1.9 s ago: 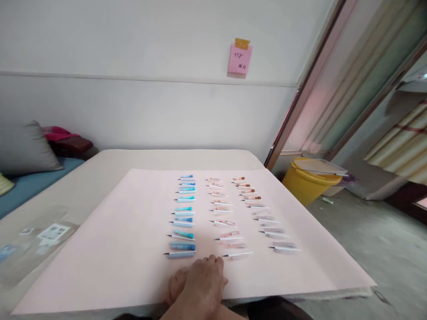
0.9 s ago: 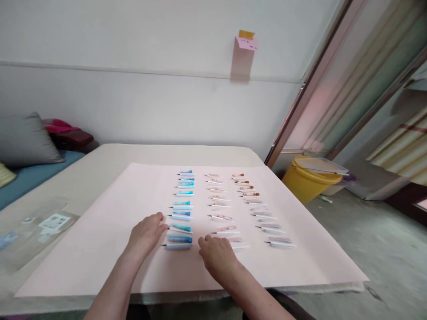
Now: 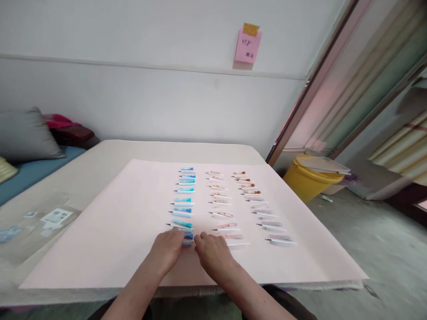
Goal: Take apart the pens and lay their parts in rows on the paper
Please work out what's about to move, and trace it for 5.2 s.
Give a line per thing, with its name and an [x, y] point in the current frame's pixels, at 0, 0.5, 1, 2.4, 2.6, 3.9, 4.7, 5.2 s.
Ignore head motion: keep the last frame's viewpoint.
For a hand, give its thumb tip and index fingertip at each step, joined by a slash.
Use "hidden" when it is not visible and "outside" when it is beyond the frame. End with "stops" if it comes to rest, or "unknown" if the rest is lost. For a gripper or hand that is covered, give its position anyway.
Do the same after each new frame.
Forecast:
light blue pen front barrel: [178, 245] [177, 246] [176, 247] [175, 235] [185, 221] [164, 210] [177, 213] [176, 217]
white pen refill: hidden hidden [175, 242] [175, 229] [178, 228] [181, 225] stops
left hand: [179, 241]/[183, 242] [178, 243]/[183, 242] [171, 209]/[170, 210] [154, 210]/[151, 207] [160, 211]/[157, 209] [166, 206]/[165, 207] [184, 213]/[186, 217] [180, 213]/[182, 218]
right hand: [201, 246]/[198, 245] [195, 251]/[190, 248] [194, 253]/[187, 249] [193, 246]/[188, 244] [198, 238]/[194, 236] [199, 242]/[190, 238] [198, 232]/[194, 231] [195, 234]/[190, 235]

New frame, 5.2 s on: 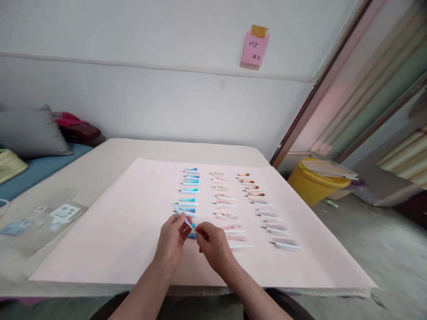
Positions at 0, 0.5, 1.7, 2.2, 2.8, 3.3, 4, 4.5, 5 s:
light blue pen front barrel: [182, 216] [188, 210] [175, 209] [184, 214] [176, 209] [185, 214] [182, 209] [185, 215] [191, 218]
left hand: [185, 212]/[188, 217] [191, 214]/[193, 212] [181, 207]/[180, 211] [189, 212]/[190, 217] [184, 209]/[185, 214] [191, 213]/[192, 218] [191, 214]/[191, 209] [190, 212]/[192, 214] [194, 214]/[198, 218]

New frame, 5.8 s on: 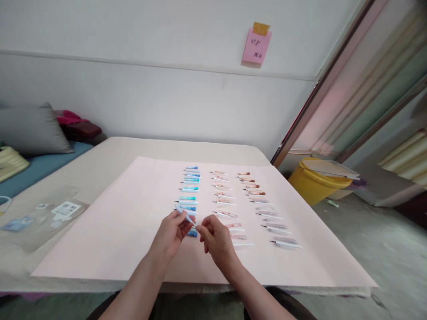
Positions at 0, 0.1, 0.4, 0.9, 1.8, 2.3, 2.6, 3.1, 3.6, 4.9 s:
light blue pen front barrel: [183, 213] [177, 210] [162, 206] [160, 206] [166, 227] [153, 210] [161, 210] [172, 211] [175, 211] [173, 214]
blue patterned pen rear barrel: [191, 234] [191, 234] [191, 234] [173, 233] [185, 235] [176, 234] [176, 234] [185, 231] [191, 229] [194, 230]
white pen refill: [193, 223] [187, 219] [175, 212] [173, 212] [177, 240] [168, 221] [172, 222] hidden hidden hidden
left hand: [187, 210]/[188, 213] [181, 208]/[182, 210] [166, 204]/[165, 204] [164, 205]/[163, 206] [171, 226]/[170, 226] [160, 210]/[160, 211] [167, 209]/[167, 211] [177, 211]/[180, 214] [180, 213]/[184, 213] [179, 211]/[178, 209]
right hand: [200, 224]/[203, 229] [201, 224]/[203, 230] [199, 237]/[195, 236] [196, 239]/[192, 239] [195, 239]/[190, 239] [192, 238]/[189, 240] [192, 240]/[188, 242] [193, 239]/[190, 240] [194, 236]/[192, 236] [194, 237]/[193, 244]

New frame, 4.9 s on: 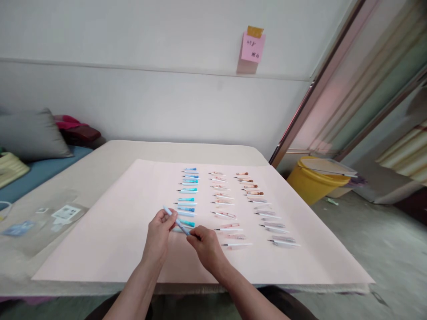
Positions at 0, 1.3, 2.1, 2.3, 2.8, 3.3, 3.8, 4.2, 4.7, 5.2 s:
light blue pen front barrel: [171, 215] [174, 213] [179, 209] [175, 206] [173, 206] [173, 207] [174, 208] [173, 208] hidden hidden
blue patterned pen rear barrel: [183, 228] [185, 230] [190, 234] [187, 231] [186, 227] [187, 228] [189, 231] [187, 229] hidden hidden
left hand: [176, 212]/[176, 210] [178, 213]/[176, 205] [184, 217]/[187, 213] [181, 215]/[184, 211] [179, 214]/[182, 210] [181, 215]/[185, 218] stops
right hand: [192, 237]/[191, 244] [188, 239]/[188, 245] [193, 229]/[189, 240] [198, 223]/[189, 236] [189, 237]/[190, 235] [191, 233]/[193, 233] [195, 226]/[193, 232] [193, 228]/[190, 235] [194, 231]/[193, 238] [194, 234]/[193, 238]

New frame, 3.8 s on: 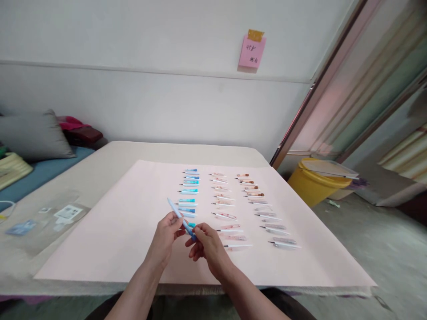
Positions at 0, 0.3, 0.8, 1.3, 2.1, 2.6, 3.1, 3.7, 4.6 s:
light blue pen front barrel: [175, 209] [174, 208] hidden hidden [107, 215] stops
blue patterned pen rear barrel: [189, 231] [188, 230] hidden hidden [85, 237] stops
pale teal pen front barrel: hidden hidden [181, 232] [181, 232] [181, 232] [181, 232] [180, 237] [184, 229] [160, 216]
right hand: [195, 227]/[193, 233] [193, 228]/[191, 236] [194, 232]/[193, 238] [194, 234]/[194, 239] [199, 238]/[195, 236] [196, 239]/[193, 238] [194, 238]/[192, 240] [193, 236]/[193, 237] [198, 230]/[198, 232]

